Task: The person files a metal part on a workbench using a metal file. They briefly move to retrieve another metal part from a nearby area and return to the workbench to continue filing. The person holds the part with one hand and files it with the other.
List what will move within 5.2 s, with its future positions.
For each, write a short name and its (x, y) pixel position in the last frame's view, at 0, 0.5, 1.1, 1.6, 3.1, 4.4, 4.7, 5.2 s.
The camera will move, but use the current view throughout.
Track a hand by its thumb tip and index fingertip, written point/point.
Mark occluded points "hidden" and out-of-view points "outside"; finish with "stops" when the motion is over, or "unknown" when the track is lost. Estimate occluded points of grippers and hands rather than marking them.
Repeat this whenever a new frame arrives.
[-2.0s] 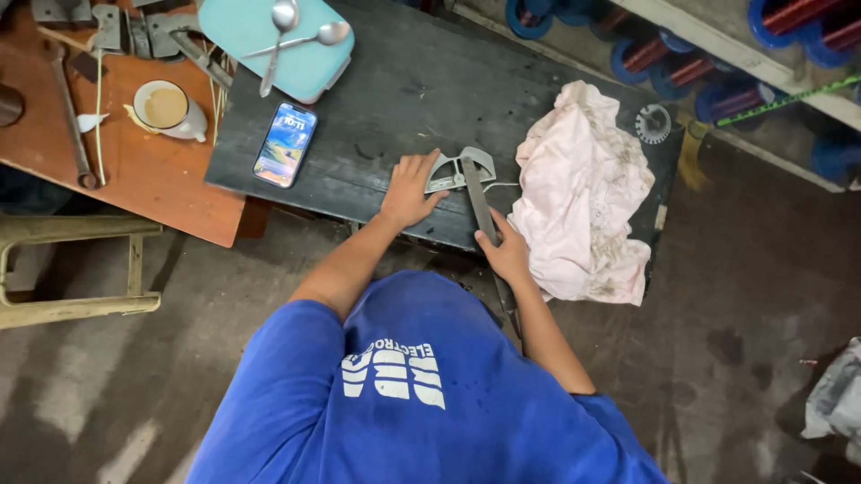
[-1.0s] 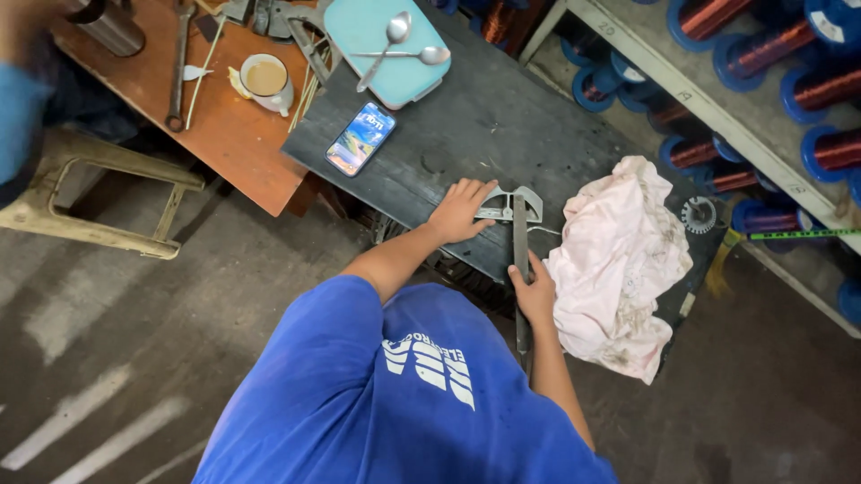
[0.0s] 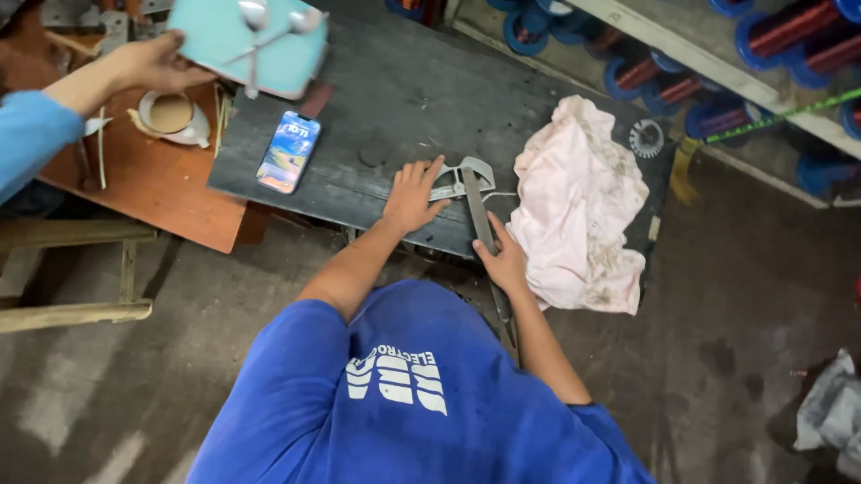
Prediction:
long flat metal file: (482, 226) (481, 229) (473, 230) (454, 180) (482, 254) (457, 233) (461, 242) (490, 294)
grey cast metal bracket: (460, 180) (459, 183) (457, 185) (460, 183) (449, 216) (448, 216) (451, 217) (453, 154)
left hand: (447, 203)/(442, 158) (447, 207)/(441, 163) (445, 211)/(438, 165) (444, 210)/(439, 168) (427, 187)/(425, 178) (443, 189)/(442, 184) (443, 189)/(442, 184) (447, 168)/(446, 164)
right hand: (475, 241)/(488, 212) (476, 245)/(488, 215) (473, 255)/(477, 228) (454, 218)/(457, 191) (478, 279)/(486, 251) (455, 263)/(461, 242) (460, 271)/(465, 248) (485, 316)/(500, 289)

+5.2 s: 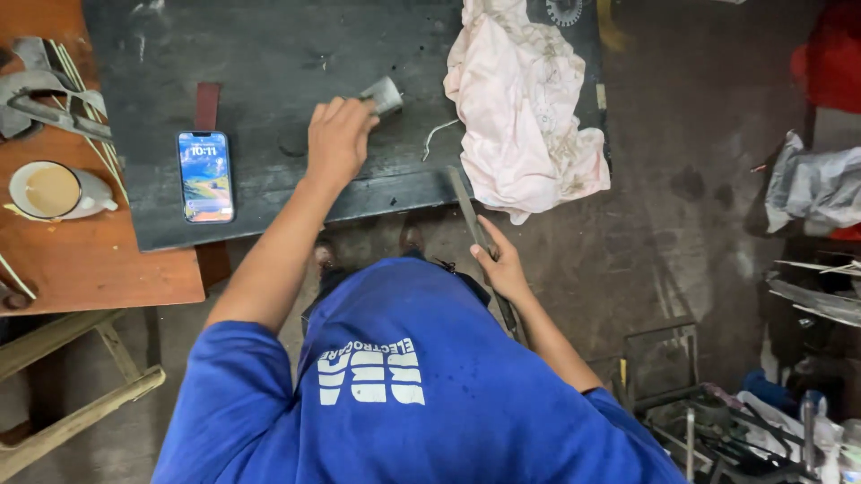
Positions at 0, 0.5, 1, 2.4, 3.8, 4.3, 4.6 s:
long flat metal file: (474, 226) (446, 208) (412, 171) (401, 162) (400, 158) (397, 149) (390, 142)
grey cast metal bracket: (378, 101) (379, 129) (380, 149) (384, 157) stops
left hand: (378, 119)/(375, 115) (369, 167)/(350, 137) (383, 164)/(354, 125) (387, 172)/(356, 135) stops
right hand: (476, 248)/(480, 217) (449, 234)/(448, 203) (422, 200)/(415, 175) (419, 188)/(413, 172) (427, 191)/(409, 157) (429, 190)/(407, 153) (423, 177)/(404, 149)

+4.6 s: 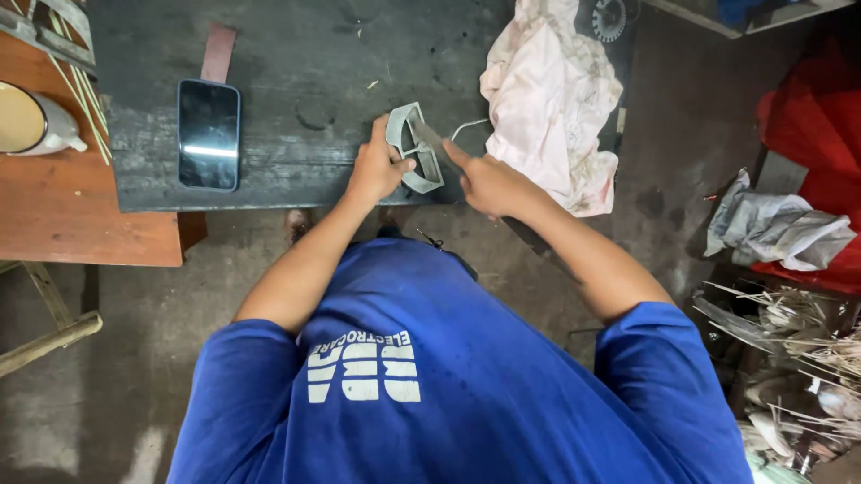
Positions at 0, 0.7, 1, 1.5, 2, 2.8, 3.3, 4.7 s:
long flat metal file: (435, 141) (440, 140) (439, 140) (428, 154) (435, 141) (441, 151) (438, 150) (447, 155)
grey cast metal bracket: (413, 148) (414, 146) (414, 148) (411, 146) (415, 145) (415, 142) (415, 145) (431, 139)
left hand: (411, 162)/(388, 120) (411, 162)/(393, 120) (411, 162)/(392, 121) (410, 160)/(392, 119) (411, 160)/(391, 119) (410, 159)/(391, 117) (411, 161)/(388, 116) (398, 130)/(395, 132)

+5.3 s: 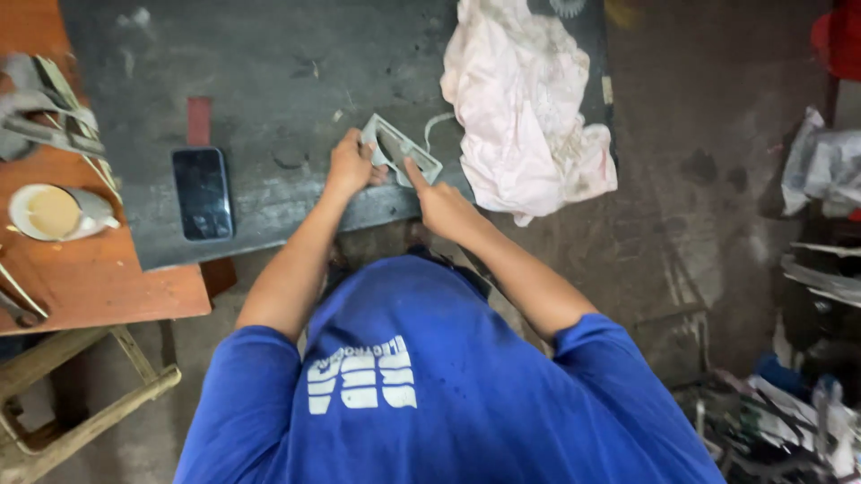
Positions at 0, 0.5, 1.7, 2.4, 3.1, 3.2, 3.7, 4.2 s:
long flat metal file: (398, 156) (402, 154) (401, 145) (409, 140) (461, 180) (462, 196) (474, 222) (439, 202)
grey cast metal bracket: (400, 151) (397, 151) (395, 148) (398, 152) (424, 153) (424, 153) (416, 149) (394, 150)
left hand: (386, 151)/(380, 154) (384, 146)/(381, 146) (384, 149)/(380, 150) (384, 149)/(381, 152) (389, 210)/(404, 201) (378, 148)/(373, 154) (402, 126)/(386, 103) (377, 140)/(372, 125)
right hand: (424, 199)/(410, 161) (422, 193)/(411, 158) (438, 190)/(410, 155) (460, 159)/(421, 140) (479, 207)/(467, 172) (470, 223)/(465, 190) (474, 245)/(479, 206) (461, 229)/(445, 194)

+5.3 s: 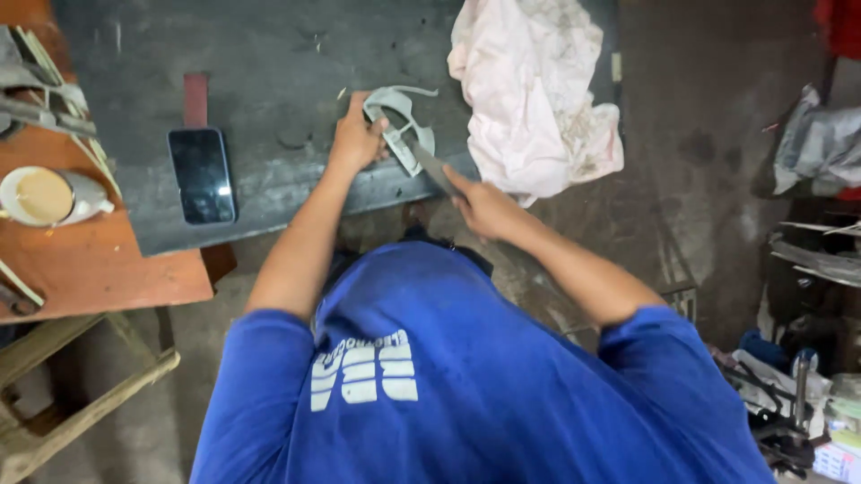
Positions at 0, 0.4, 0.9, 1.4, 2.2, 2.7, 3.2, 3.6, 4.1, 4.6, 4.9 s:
long flat metal file: (439, 175) (434, 180) (430, 175) (431, 175) (442, 177) (443, 176) (438, 185) (434, 184) (432, 182) (424, 172) (417, 169)
right hand: (456, 201)/(444, 167) (452, 207)/(439, 167) (445, 201)/(432, 165) (444, 198)/(434, 163) (456, 193)/(446, 163) (456, 187)/(443, 162) (449, 198)/(441, 172) (452, 200)/(439, 175) (452, 195)/(435, 171) (441, 188)/(426, 165) (431, 195)/(420, 167)

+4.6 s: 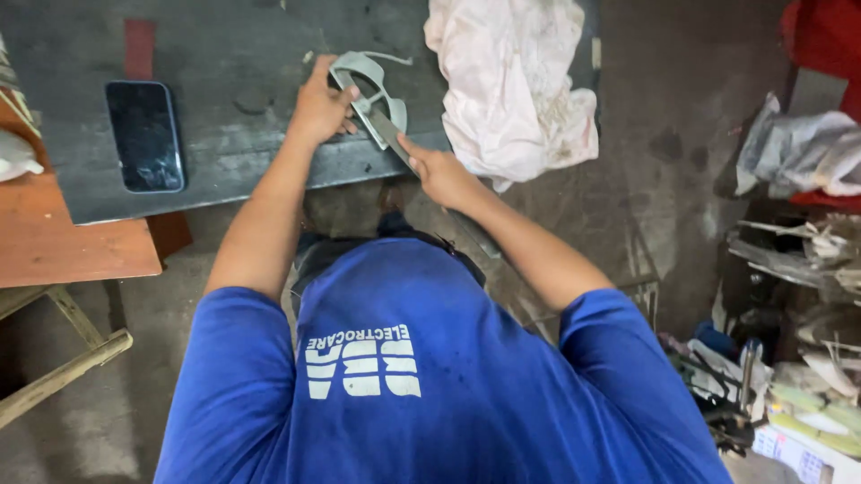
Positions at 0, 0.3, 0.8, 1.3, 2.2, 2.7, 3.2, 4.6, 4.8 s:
long flat metal file: (396, 142) (388, 139) (393, 141) (398, 147) (416, 164) (409, 163) (453, 178) (430, 174) (417, 168)
grey cast metal bracket: (369, 98) (369, 96) (367, 92) (368, 93) (366, 95) (365, 95) (365, 107) (361, 141) (363, 142)
left hand: (354, 88)/(345, 66) (355, 86)/(345, 59) (352, 81)/(341, 57) (353, 84)/(344, 60) (341, 74)/(337, 59) (338, 71)/(340, 58) (333, 87)/(328, 77) (331, 125)/(324, 127) (332, 126)/(323, 129)
right hand: (413, 160)/(398, 135) (402, 167)/(391, 137) (412, 164)/(398, 136) (416, 160)/(402, 143) (431, 189)/(424, 161) (423, 192)/(417, 164) (454, 202)/(460, 168) (430, 197)/(432, 158) (420, 194)/(421, 154)

